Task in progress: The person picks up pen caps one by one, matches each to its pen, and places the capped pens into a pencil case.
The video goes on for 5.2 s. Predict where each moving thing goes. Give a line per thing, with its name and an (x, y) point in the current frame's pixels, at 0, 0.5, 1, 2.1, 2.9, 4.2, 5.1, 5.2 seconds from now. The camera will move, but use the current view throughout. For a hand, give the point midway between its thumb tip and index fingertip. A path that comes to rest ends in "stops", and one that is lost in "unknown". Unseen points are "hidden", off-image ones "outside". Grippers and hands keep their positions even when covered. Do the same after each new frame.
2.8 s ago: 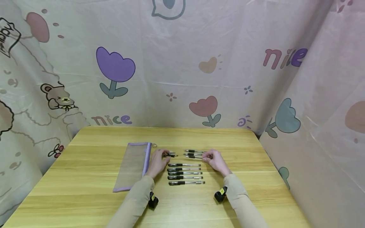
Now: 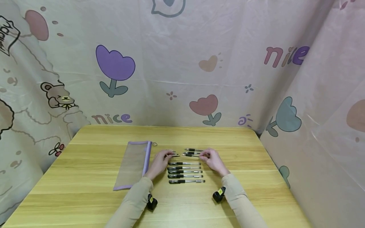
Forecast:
clear pen with black grip: (195, 156) (194, 156) (193, 156) (191, 156) (188, 156) (185, 156) (185, 159) (185, 159)

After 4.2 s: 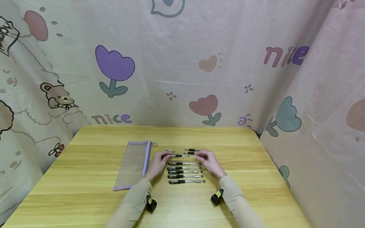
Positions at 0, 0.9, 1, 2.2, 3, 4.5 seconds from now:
right hand: (192, 158) (194, 161) (194, 162) (195, 161) (200, 154) (199, 156)

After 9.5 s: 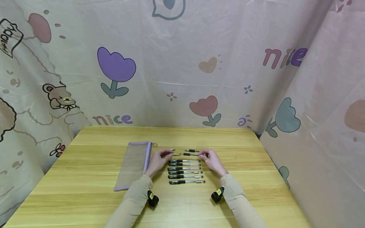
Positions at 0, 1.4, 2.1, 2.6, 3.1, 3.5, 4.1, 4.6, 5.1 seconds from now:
clear pen with black grip: (193, 155) (190, 156) (189, 156) (188, 156) (188, 155) (186, 155) stops

